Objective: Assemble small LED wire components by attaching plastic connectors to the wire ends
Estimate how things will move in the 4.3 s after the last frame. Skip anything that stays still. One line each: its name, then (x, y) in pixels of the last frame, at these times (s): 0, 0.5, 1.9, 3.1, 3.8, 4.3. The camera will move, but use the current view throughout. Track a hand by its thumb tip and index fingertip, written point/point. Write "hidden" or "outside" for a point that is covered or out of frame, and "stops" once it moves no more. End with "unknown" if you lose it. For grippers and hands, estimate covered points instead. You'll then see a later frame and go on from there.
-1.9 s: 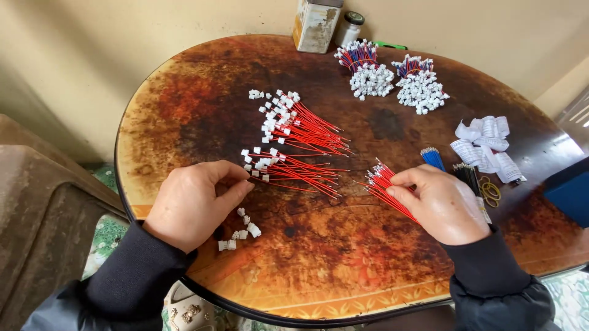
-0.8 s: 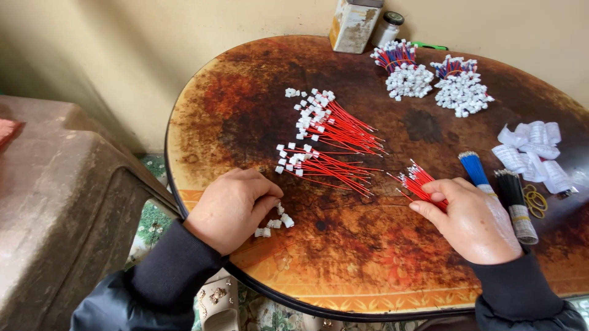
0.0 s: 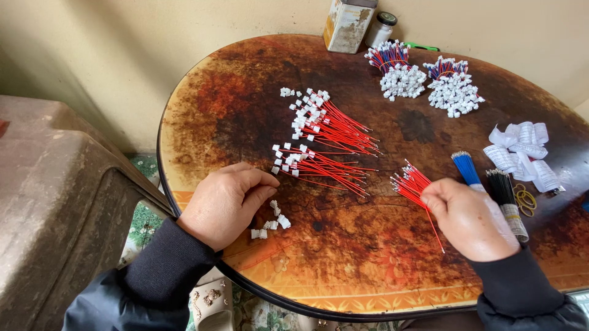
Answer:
small bunch of red wires: (412, 192) (401, 194) (417, 201) (319, 152) (320, 160) (325, 156)
bunch of red wires with white connectors: (320, 167) (320, 167) (355, 138) (321, 127) stops
left hand: (273, 187)/(276, 186) (276, 188)/(278, 186) (338, 152)/(337, 151) (287, 152)/(290, 154) (294, 160)/(296, 163) (284, 155)/(294, 157)
right hand: (427, 198)/(427, 197) (412, 203)/(427, 210) (428, 205)/(421, 200) (309, 158)/(304, 159) (308, 163)/(304, 167) (306, 162)/(304, 165)

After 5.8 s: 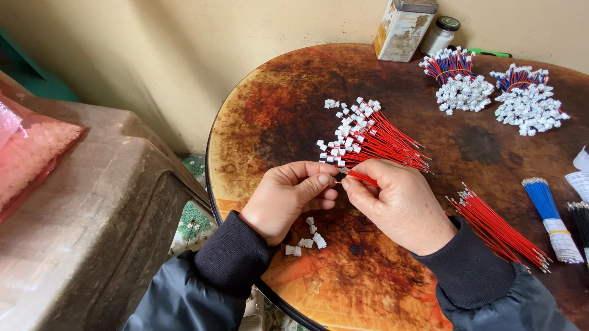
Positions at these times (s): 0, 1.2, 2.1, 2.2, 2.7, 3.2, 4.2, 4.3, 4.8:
small bunch of red wires: (364, 178) (379, 151) (348, 181) (353, 180) (355, 186) (366, 177) (368, 175) (368, 176) (364, 178)
white plastic connector: (332, 181) (339, 169) stops
white plastic connector: (310, 221) (310, 220) hidden hidden hidden hidden (328, 177) stops
left hand: (330, 175)/(337, 174) (309, 220)/(318, 208) (332, 181)/(334, 181) (332, 181)/(335, 182) (335, 181)/(333, 182) (333, 180)/(335, 181) (326, 176)/(331, 172) stops
right hand: (346, 179)/(350, 182) (367, 154)/(369, 161) (346, 183)/(341, 188) (345, 183)/(341, 186) (341, 186)/(338, 190) (348, 177)/(346, 184) (347, 182)/(348, 189) stops

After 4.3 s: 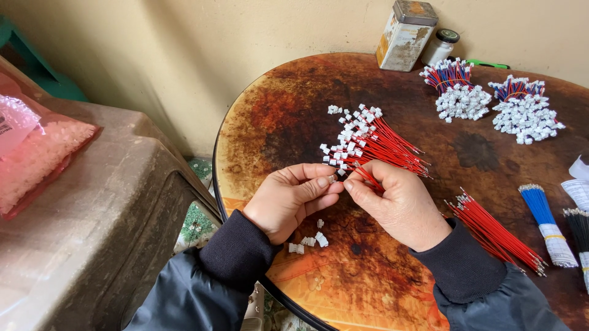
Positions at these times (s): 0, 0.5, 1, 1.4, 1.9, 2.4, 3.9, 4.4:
small bunch of red wires: (369, 177) (365, 179) (360, 184) (375, 160) (357, 174) (362, 184) (362, 185) (374, 164)
white plastic connector: (331, 178) (334, 181) (337, 184) (347, 170) (347, 170) (347, 170) (347, 170) hidden
white plastic connector: (320, 223) (320, 223) (320, 223) (320, 221) (325, 184) hidden (337, 186) (339, 172)
left hand: (328, 179)/(332, 173) (330, 180)/(333, 174) (336, 183)/(338, 177) (323, 219)/(330, 204) (323, 188)/(328, 184) (337, 184)/(339, 184) (336, 184)/(339, 180) (328, 180)/(332, 173)
right hand: (348, 183)/(351, 191) (348, 184)/(350, 188) (345, 187)/(345, 186) (365, 162)/(365, 165) (355, 177)/(352, 188) (347, 185)/(346, 187) (346, 191)/(348, 196) (360, 166)/(362, 176)

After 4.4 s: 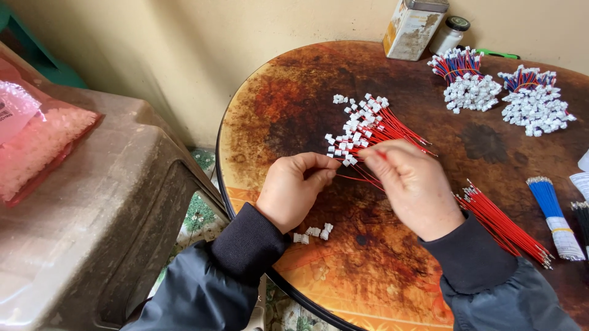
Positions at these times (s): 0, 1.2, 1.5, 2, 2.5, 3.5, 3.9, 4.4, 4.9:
small bunch of red wires: (381, 154) (352, 175) (373, 172) (374, 171) (376, 172) (372, 177) (379, 158) (383, 146) (351, 172)
white plastic connector: (325, 234) hidden hidden (336, 174) (338, 177) (344, 180) (333, 176) (320, 172) hidden
left hand: (333, 170)/(337, 164) (340, 176)/(339, 174) (339, 175)/(340, 174) (336, 175)/(343, 165) (338, 179)/(345, 169) (341, 177)/(345, 172) (332, 168)/(336, 162) (329, 228)/(324, 215) (338, 178)/(336, 168)
right hand: (366, 156)/(368, 167) (358, 175)/(354, 181) (355, 173)/(351, 175) (357, 176)/(354, 178) (358, 179)/(358, 181) (354, 181)/(357, 186) (369, 156)/(362, 161) (384, 153)/(375, 151) (356, 178)/(351, 185)

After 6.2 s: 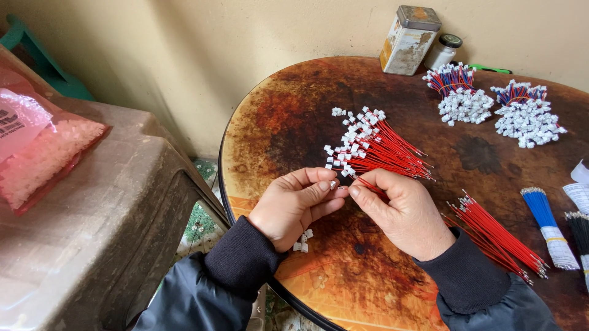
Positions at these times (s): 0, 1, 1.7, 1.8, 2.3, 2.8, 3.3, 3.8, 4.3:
small bunch of red wires: (366, 184) (365, 189) (377, 165) (368, 166) (345, 189) (367, 186) (371, 187) (367, 189) (364, 193)
white plastic connector: (333, 185) (341, 187) (320, 181) (320, 181) hidden hidden hidden hidden hidden
white plastic connector: (308, 234) (308, 234) hidden hidden hidden hidden (334, 190) (336, 190) (341, 193)
left hand: (331, 182)/(335, 176) (339, 186)/(340, 182) (316, 236)/(306, 224) (315, 230)/(308, 225) (336, 196)/(335, 191) (334, 192)/(337, 188) (332, 190)/(337, 185) (334, 189)/(341, 184) (338, 190)/(346, 186)
right hand: (354, 187)/(350, 191) (349, 188)/(349, 190) (368, 166)/(361, 165) (369, 170)/(365, 169) (348, 191)/(345, 198) (353, 191)/(350, 193) (352, 194)/(352, 195) stops

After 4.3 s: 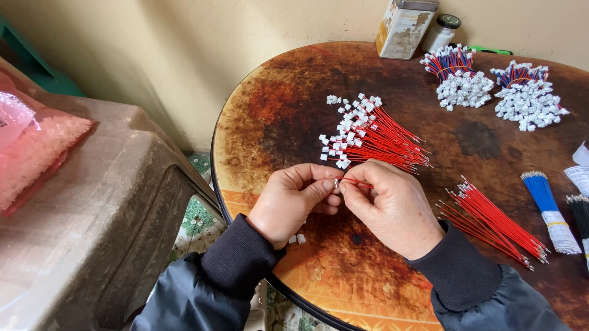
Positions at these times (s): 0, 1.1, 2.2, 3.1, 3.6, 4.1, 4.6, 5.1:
white plastic connector: hidden hidden (330, 179) (314, 174) (316, 175) (316, 175) (316, 175) hidden
few loose red wires: hidden hidden hidden hidden (462, 222) (453, 215) (450, 212) (378, 190)
left hand: (333, 180)/(341, 177) (322, 177)/(325, 171) (329, 179)/(332, 170) (324, 179)/(328, 162) (308, 236)/(308, 237) (328, 223)/(330, 217) (335, 213)/(336, 211) (328, 187)/(331, 182)
right hand: (343, 184)/(347, 187) (353, 174)/(348, 177) (346, 182)/(343, 182) (352, 174)/(344, 172) (477, 190)/(474, 192) (459, 223)/(471, 223) (457, 224)/(467, 227) (391, 193)/(395, 193)

